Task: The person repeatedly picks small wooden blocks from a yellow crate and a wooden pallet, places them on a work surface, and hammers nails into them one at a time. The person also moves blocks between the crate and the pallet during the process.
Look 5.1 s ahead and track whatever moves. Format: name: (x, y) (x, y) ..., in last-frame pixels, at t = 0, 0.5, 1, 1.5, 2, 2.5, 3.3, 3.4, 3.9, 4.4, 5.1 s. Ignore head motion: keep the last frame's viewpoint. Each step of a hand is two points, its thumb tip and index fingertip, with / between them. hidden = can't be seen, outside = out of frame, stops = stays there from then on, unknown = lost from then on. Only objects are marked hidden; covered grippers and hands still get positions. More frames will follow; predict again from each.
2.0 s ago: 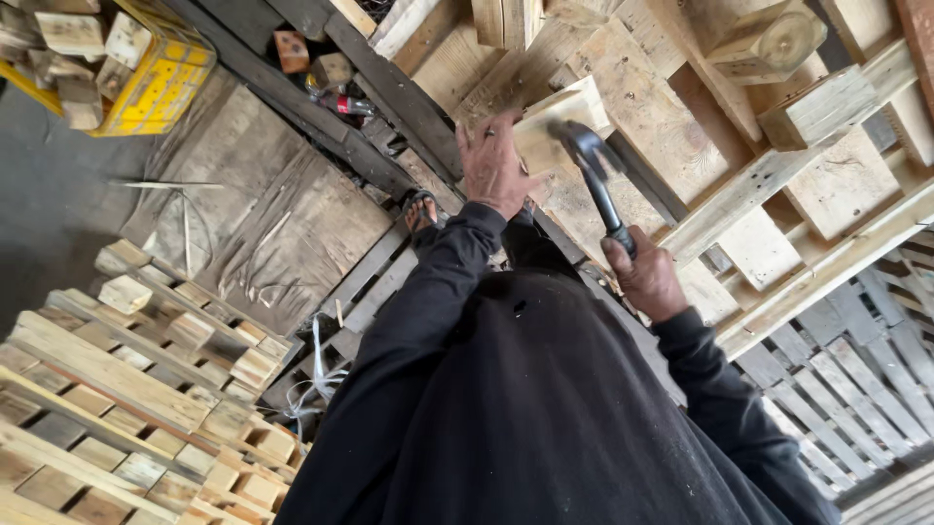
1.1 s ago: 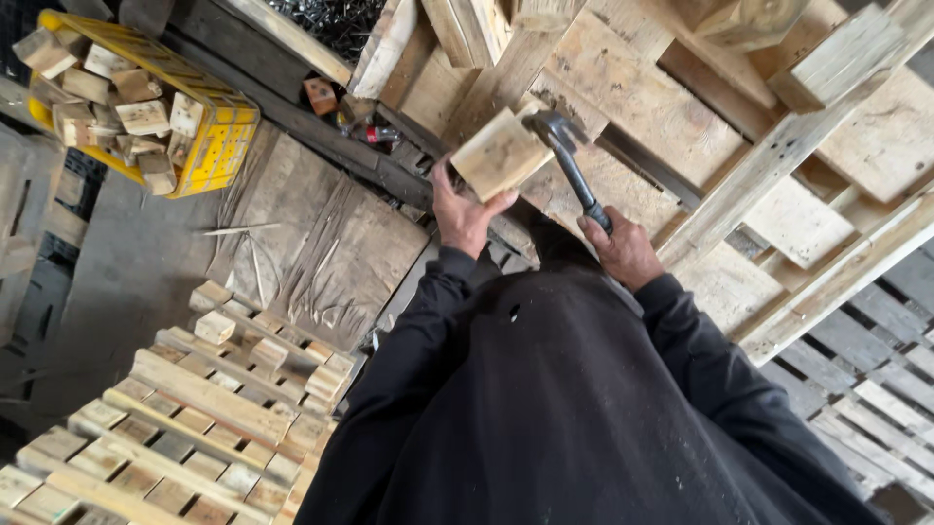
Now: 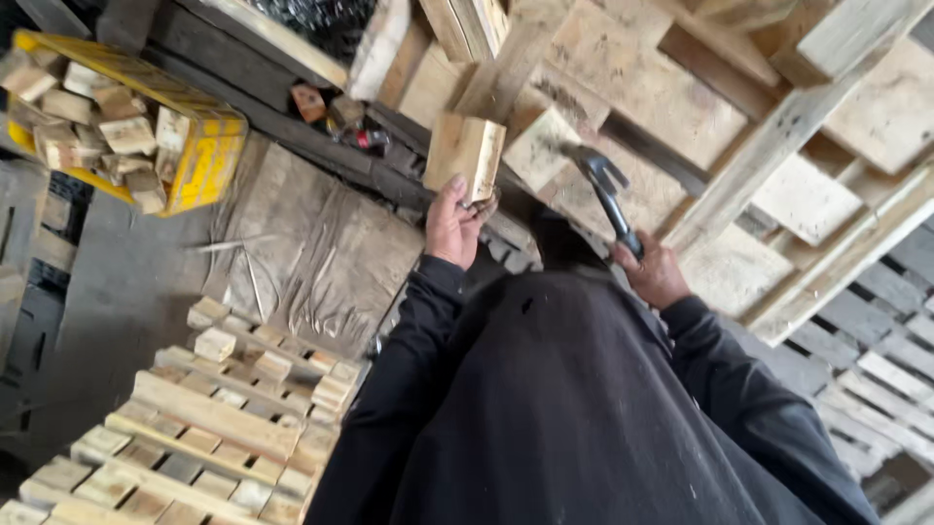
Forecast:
claw hammer: (609, 201) (644, 202) (810, 202) (818, 288) (849, 307) (851, 212) (675, 182) (637, 166) (647, 193) (644, 182) (719, 134)
pale wooden block with nails: (464, 156) (547, 151) (555, 144) (564, 141) (566, 138) (570, 130) (576, 128) (574, 126) (580, 124) (574, 120) (605, 107)
left hand: (456, 178)/(475, 173) (481, 140)/(537, 169) (565, 199)/(505, 129) (573, 189)/(519, 133) (574, 182)/(515, 130) (575, 178)/(517, 127) (576, 170)/(528, 129) (576, 167)/(529, 127) (580, 170)/(534, 122) (585, 167)/(528, 113) (595, 159)/(549, 106)
right hand: (613, 244)/(629, 242) (629, 261)/(628, 264) (712, 300)/(697, 280) (792, 335)/(772, 287) (802, 361)/(785, 300) (722, 325)/(718, 319) (627, 250)/(622, 236) (639, 238)/(634, 254) (647, 258)/(644, 269) (648, 252)/(639, 260) (704, 228)/(696, 254)

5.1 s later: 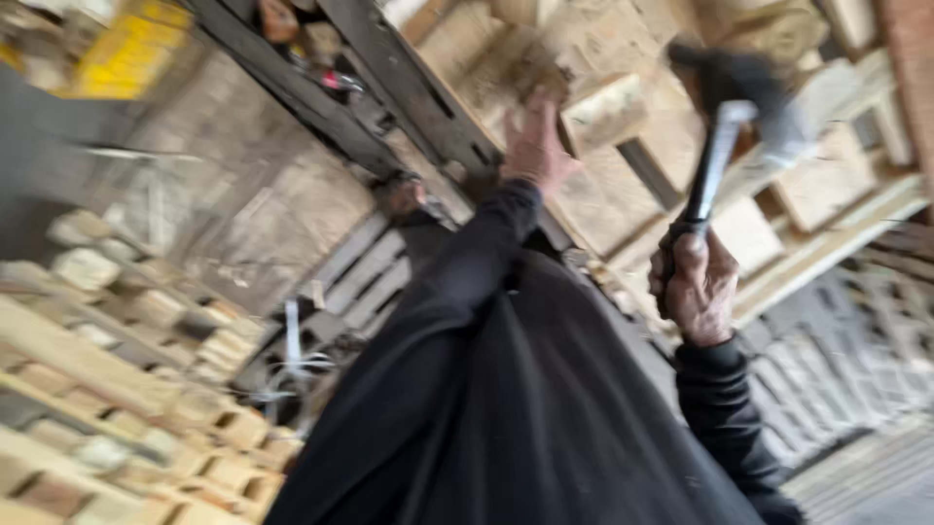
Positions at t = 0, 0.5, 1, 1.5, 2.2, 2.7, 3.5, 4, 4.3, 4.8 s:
claw hammer: (715, 157) (673, 152) (671, 164) (634, 158) (849, 234) (713, 206) (590, 199) (633, 173) (620, 182) (620, 196)
pale wooden block with nails: (603, 114) (607, 116) (603, 111) (600, 116) (603, 110) (609, 112) (614, 98) outside outside outside
left hand: (580, 160)/(554, 98) (592, 158)/(562, 84) (592, 151)/(548, 86) (592, 150)/(543, 82) (584, 162)/(548, 100) (589, 151)/(552, 96) (576, 144)/(545, 90) outside outside (726, 110)/(757, 16)
right hand: (685, 237)/(667, 260) (672, 234)/(663, 244) (671, 237)/(660, 258) (647, 221)/(645, 239) (728, 308)/(716, 286) (679, 268)/(679, 276) (600, 254)/(593, 263) (635, 224)/(646, 230) (623, 228)/(635, 235) (628, 233)/(642, 230)

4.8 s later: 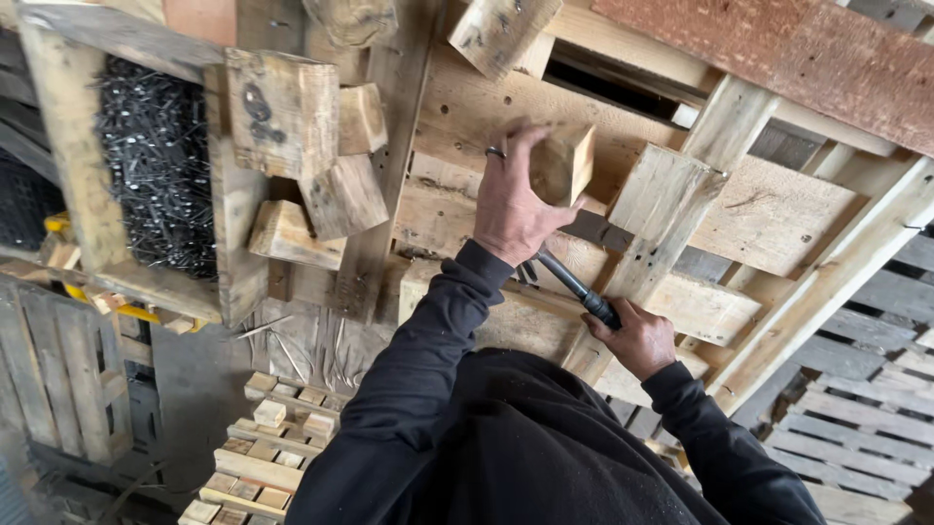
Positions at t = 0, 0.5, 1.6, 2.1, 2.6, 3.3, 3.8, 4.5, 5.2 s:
claw hammer: (566, 277) (559, 263) (555, 259) (557, 257) (560, 259) (554, 257) (534, 238) (551, 262) outside
wooden block with ringed end grain: (562, 163) outside (560, 130) (558, 126) (567, 129) (527, 75) (519, 92) stops
greyish-white wooden block: (664, 194) (664, 194) (664, 194) (664, 194) (664, 194) (664, 194) (658, 188) (401, 334) (428, 294)
left hand: (590, 202)/(549, 119) outside (545, 177)/(545, 122) (547, 164)/(517, 85) (580, 153)/(581, 130) (554, 101)/(527, 53) (683, 197)/(610, 154) (452, 318)/(416, 306) (486, 282)/(413, 265)
right hand: (585, 319)/(606, 303) (584, 310)/(604, 297) (583, 309)/(602, 298) (585, 306)/(606, 299) (586, 304)/(607, 298) (580, 307)/(599, 295) (582, 305)/(603, 295) (557, 346)/(569, 334) outside

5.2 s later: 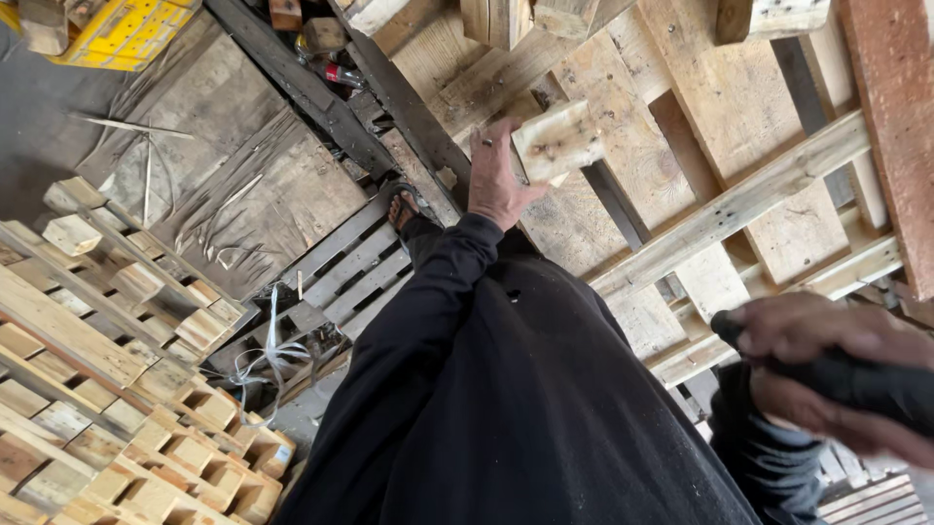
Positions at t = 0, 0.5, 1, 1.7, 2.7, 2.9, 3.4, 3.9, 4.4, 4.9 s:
claw hammer: (861, 379) (859, 333) (733, 177) (599, 237) (818, 274) (719, 245) (823, 321) (868, 378) (855, 286) (617, 193)
greyish-white wooden block: (558, 141) (566, 139) (472, 112) (459, 113) (562, 129) (567, 125) (573, 119) (568, 120) (565, 113) (549, 107)
small pale wooden block: (578, 131) (578, 131) (578, 131) (545, 143) hidden hidden hidden hidden hidden (533, 138)
left hand: (556, 182)/(518, 122) (559, 188)/(518, 123) (493, 154)/(453, 124) (483, 170)/(431, 117) (550, 174)/(515, 108) (557, 180)/(521, 110) (564, 176)/(525, 107) (552, 175)/(515, 120) (554, 165)/(512, 108) (528, 178)/(478, 121)
right hand: (846, 415)/(813, 340) (779, 338)/(746, 285) (708, 229)/(681, 252) (610, 293)/(605, 291) (739, 312)/(700, 275) (652, 284)/(644, 269) (704, 307)/(688, 264) (822, 391)/(775, 315) (725, 319)/(689, 294) (627, 257)/(619, 275)

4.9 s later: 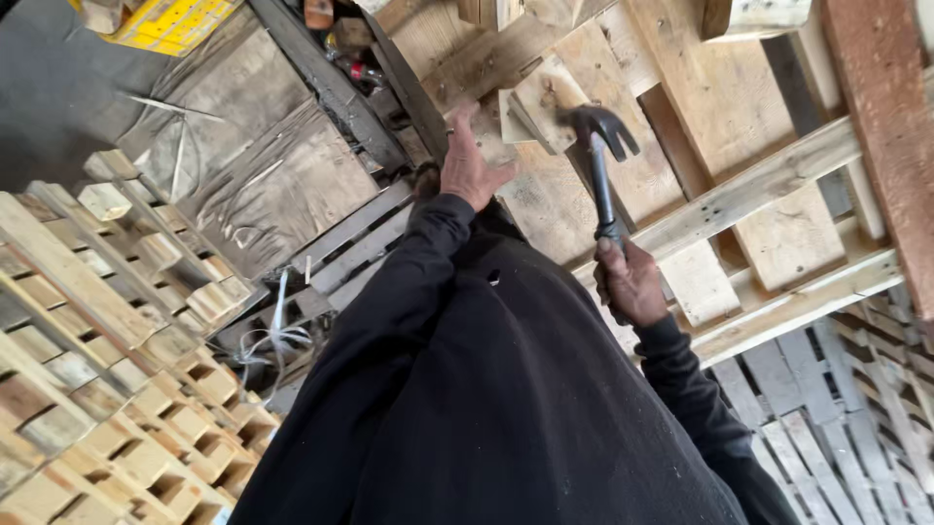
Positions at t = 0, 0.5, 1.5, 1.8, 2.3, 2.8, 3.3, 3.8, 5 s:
claw hammer: (601, 182) (642, 214) (616, 253) (627, 233) (641, 211) (684, 190) (658, 164) (637, 157) (627, 194)
greyish-white wooden block: (549, 102) (555, 112) (792, 93) (700, 147) stops
large wooden block with dark knots: hidden hidden outside outside outside (535, 129) (541, 123) (545, 128) (505, 72)
left hand: (519, 166)/(474, 108) (554, 151)/(576, 74) (760, 93)/(860, 86) (652, 58)/outside outside (523, 171)/(498, 108) (527, 174)/(501, 106) (529, 176)/(498, 106) (494, 117)/(483, 102)
right hand: (606, 245)/(600, 266) (618, 253)/(616, 273) (594, 272)/(600, 288) (600, 265)/(607, 281) (609, 247)/(613, 267) (650, 235)/(640, 249) (643, 226)/(633, 252) (631, 205)/(622, 237) (610, 250)/(596, 264)

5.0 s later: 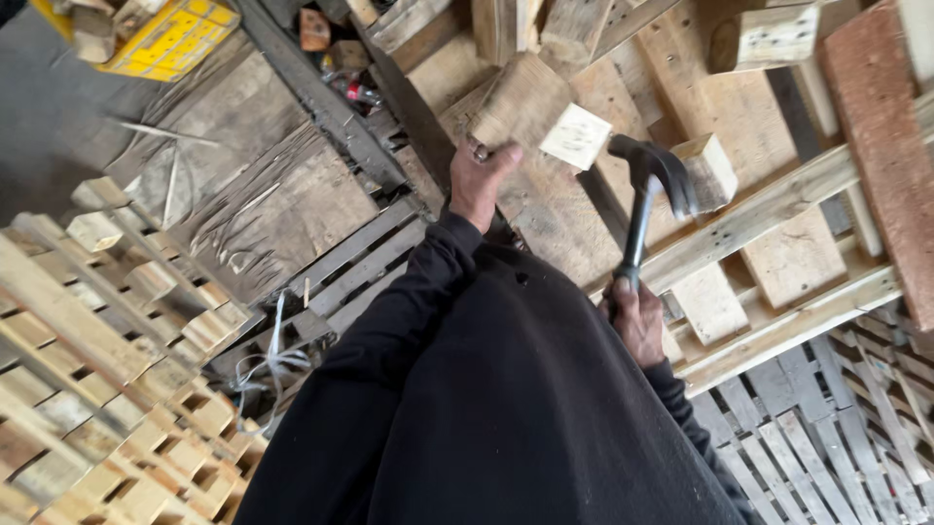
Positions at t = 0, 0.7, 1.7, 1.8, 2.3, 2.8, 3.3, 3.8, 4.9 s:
claw hammer: (641, 219) (725, 169) (713, 174) (776, 253) (734, 190) (644, 217) (563, 242) (637, 239) (579, 237)
large wooden block with dark knots: (520, 105) (607, 109) (563, 158) (559, 156) (564, 156) (559, 159) (541, 164) (663, 48) outside
left hand: (513, 152)/(497, 133) (585, 163)/(574, 93) (544, 213)/(519, 127) (544, 209)/(520, 129) (550, 213)/(525, 134) (547, 212)/(517, 130) (524, 222)/(503, 142) (619, 126)/(591, 71) outside
right hand: (627, 275)/(611, 287) (691, 228)/(664, 242) (669, 260)/(645, 258) (712, 301)/(670, 274) (679, 271)/(674, 257) (640, 283)/(638, 286) (587, 292)/(589, 290) (619, 287)/(608, 298) (569, 276)/(568, 285)

